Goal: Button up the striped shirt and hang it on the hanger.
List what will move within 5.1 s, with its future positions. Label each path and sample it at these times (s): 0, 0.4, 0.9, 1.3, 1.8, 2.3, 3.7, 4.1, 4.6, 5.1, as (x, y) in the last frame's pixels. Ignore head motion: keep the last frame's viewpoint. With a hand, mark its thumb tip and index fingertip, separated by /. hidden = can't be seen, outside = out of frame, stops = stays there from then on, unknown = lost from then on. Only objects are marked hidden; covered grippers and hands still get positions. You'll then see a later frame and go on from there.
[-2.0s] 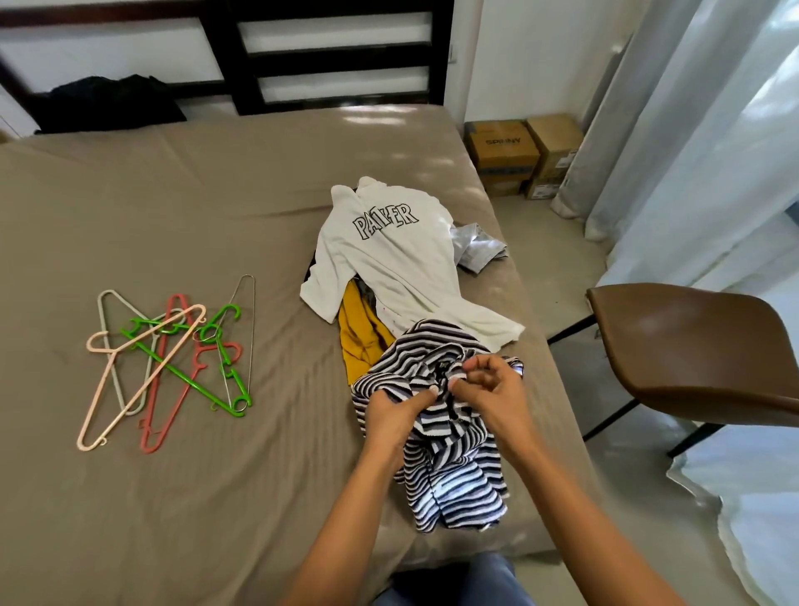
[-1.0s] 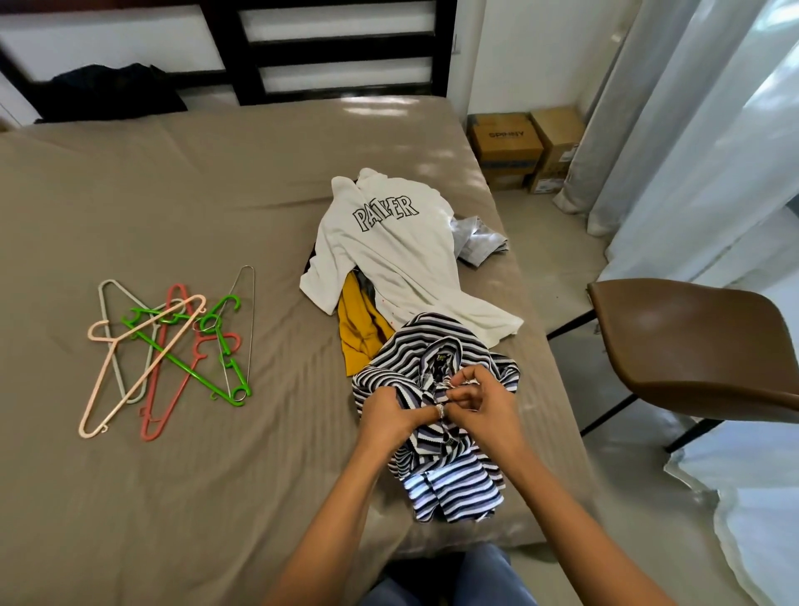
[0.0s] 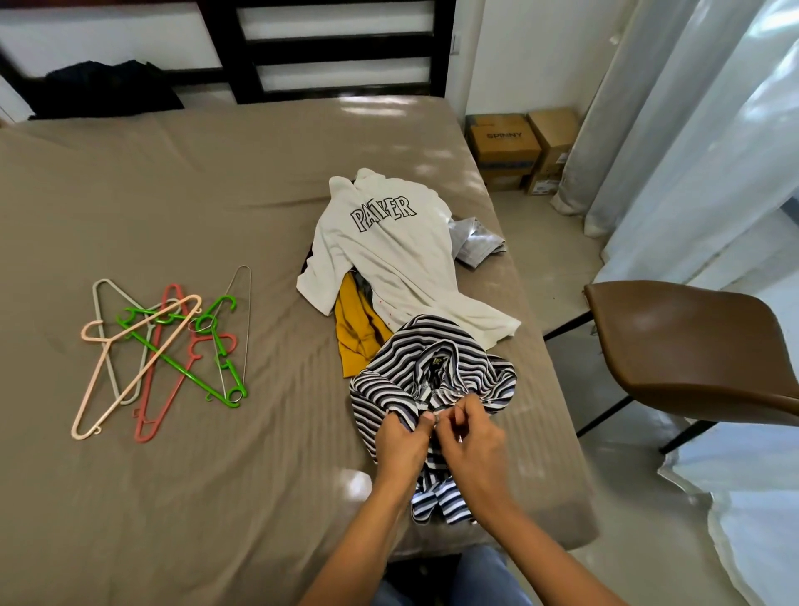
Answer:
black and white striped shirt: (432, 402) (432, 406) (431, 418) (431, 418) (431, 427) (430, 426) (415, 355) (409, 338) stops
thin metal wire hanger: (236, 329) (236, 329) (236, 329) (236, 329) (236, 329) (236, 329) (236, 329) (236, 329) (232, 321) (251, 317)
green plastic hanger: (192, 346) (192, 346) (192, 346) (192, 346) (192, 346) (192, 346) (192, 346) (192, 346) (183, 337) (265, 302)
left hand: (427, 407)/(415, 423) (435, 416)/(421, 421) (418, 413)/(414, 410) (412, 428)/(412, 423) (435, 374)/(432, 412) (405, 361)/(399, 341) (359, 295)/(347, 297) (240, 376)/(227, 372) (215, 365)/(213, 362) (209, 356)/(210, 351)
right hand: (442, 411)/(457, 428) (435, 423)/(446, 420) (435, 400)/(433, 409) (451, 401)/(453, 395) (433, 406)/(436, 411) (440, 370)/(474, 354) (386, 310)/(389, 277) (348, 379)/(342, 366) (357, 394)/(350, 391) (356, 349)/(349, 333)

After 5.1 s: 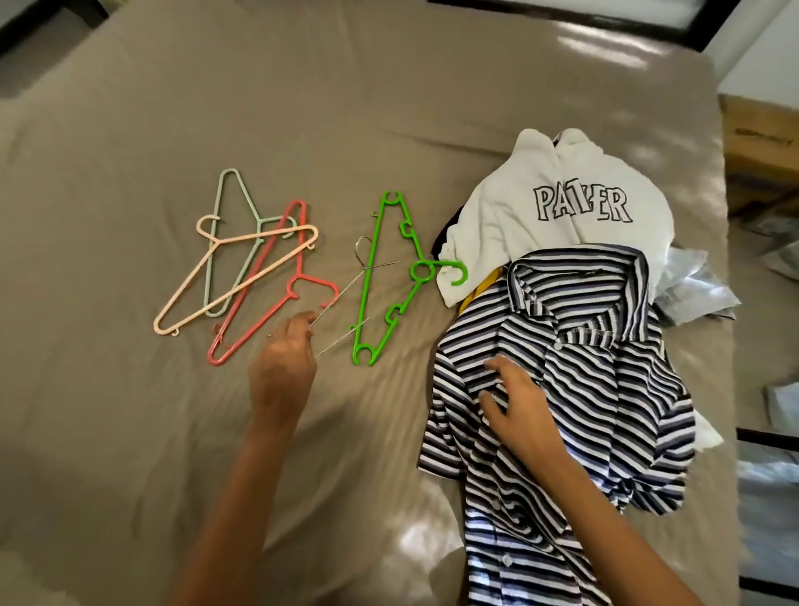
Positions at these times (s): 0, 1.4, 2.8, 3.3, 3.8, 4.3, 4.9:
black and white striped shirt: (568, 412) (555, 410) (533, 413) (530, 420) (560, 400) (558, 384) (553, 384)
thin metal wire hanger: (368, 290) (712, 364) (563, 274) (530, 299) (577, 269) (580, 274) (571, 276)
left hand: (304, 329)/(308, 320) (535, 265)/(525, 266) (541, 278)/(543, 267) (508, 286)/(509, 298) (570, 245)/(570, 239) (532, 221)/(518, 223) (567, 245)/(566, 251)
right hand: (485, 393)/(483, 365) (718, 350)/(703, 343) (594, 316)/(623, 327) (675, 320)/(670, 312) (702, 255)/(703, 258) (660, 301)/(664, 290) (638, 263)/(653, 260)

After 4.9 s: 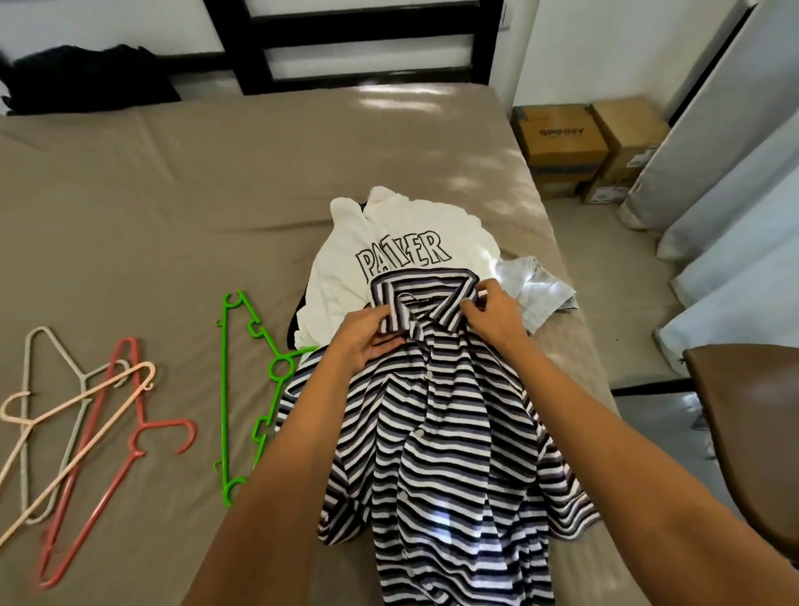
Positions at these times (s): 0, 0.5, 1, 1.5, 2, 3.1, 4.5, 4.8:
black and white striped shirt: (443, 437) (445, 438) (448, 435) (521, 434) hidden hidden hidden hidden
thin metal wire hanger: (416, 327) (415, 333) (432, 317) (556, 70) hidden hidden hidden hidden
left hand: (390, 306)/(394, 312) (383, 312)/(374, 296) (361, 265)/(377, 278) (355, 107)/(357, 120) unknown
right hand: (463, 299)/(478, 289) (460, 339)/(474, 308) (518, 294)/(509, 272) (794, 111)/outside unknown

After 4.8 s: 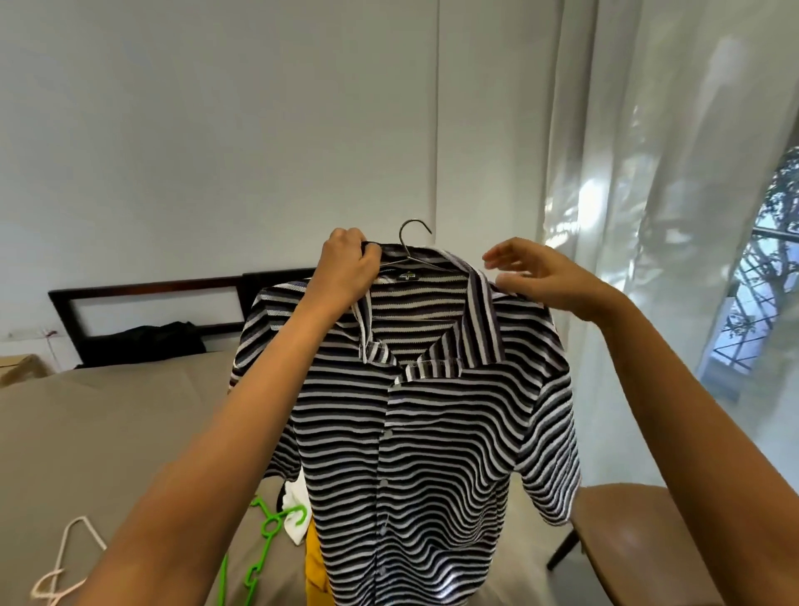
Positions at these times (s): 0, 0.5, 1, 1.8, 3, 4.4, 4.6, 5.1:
black and white striped shirt: (406, 425) (396, 415) (393, 423) (393, 426) (434, 416) (459, 406) (478, 399) (591, 407)
thin metal wire hanger: (407, 277) (405, 271) (402, 273) (408, 272) (425, 258) (467, 246) (520, 236) (674, 252)
left hand: (369, 239)/(366, 251) (368, 230)/(365, 241) (365, 234)/(362, 246) (368, 233)/(366, 243) (337, 267)/(343, 267) (384, 259)/(392, 265) (434, 229)/(440, 228) (547, 240)/(563, 235)
right hand: (492, 280)/(485, 267) (482, 259)/(488, 267) (486, 275)/(488, 281) (463, 276)/(476, 262) (513, 253)/(519, 248) (573, 233)/(564, 223) (633, 265)/(631, 249) outside

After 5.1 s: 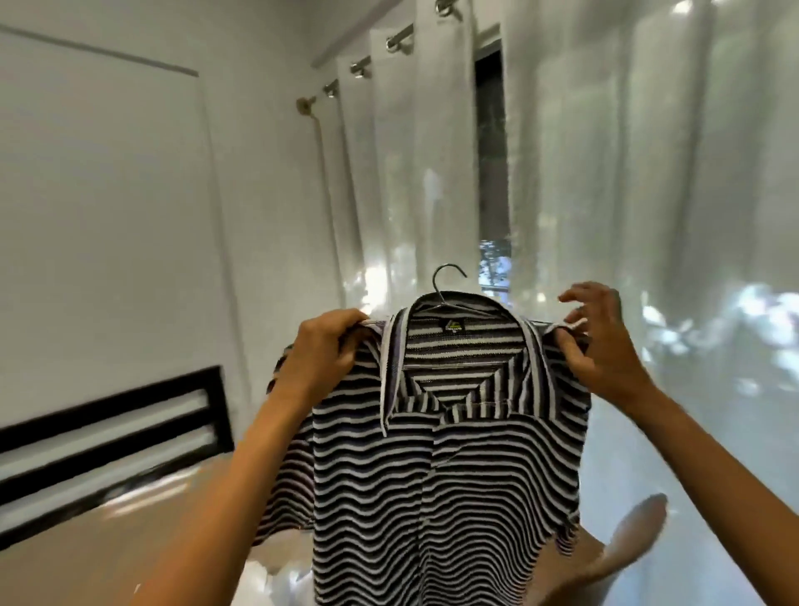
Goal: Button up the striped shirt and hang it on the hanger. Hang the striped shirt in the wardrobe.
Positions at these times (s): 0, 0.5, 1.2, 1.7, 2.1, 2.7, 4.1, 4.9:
black and white striped shirt: (431, 469) outside hidden hidden hidden hidden hidden hidden
thin metal wire hanger: (446, 326) outside hidden hidden hidden hidden hidden hidden
left hand: (358, 333)/(369, 327) (766, 295)/(778, 281) unknown
right hand: (560, 325)/(558, 301) outside unknown

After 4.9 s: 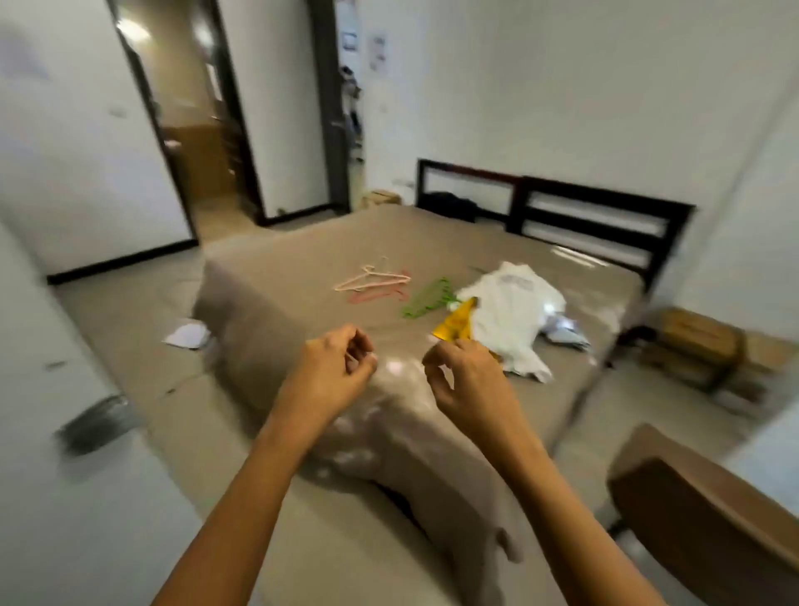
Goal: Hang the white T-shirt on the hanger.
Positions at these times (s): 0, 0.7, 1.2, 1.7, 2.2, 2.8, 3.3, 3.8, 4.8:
white PANTHER T-shirt: (512, 312) (512, 312) (512, 312) (497, 309) (479, 321) (457, 364) (436, 388) (434, 341) (456, 340)
left hand: (372, 353)/(370, 349) (442, 295)/(441, 293) (436, 294)/(436, 290) (432, 305)/(433, 301) (452, 306)/(455, 306) (427, 339)/(419, 348) (425, 343)/(429, 336) (414, 293)/(411, 297) (407, 309)/(403, 312)
right hand: (431, 370)/(427, 371) (502, 333)/(501, 336) (475, 331)/(483, 333) (483, 330)/(478, 326) (445, 344)/(443, 341) (433, 353)/(440, 364) (485, 359)/(497, 350) (499, 311)/(504, 321) (432, 353)/(449, 348)

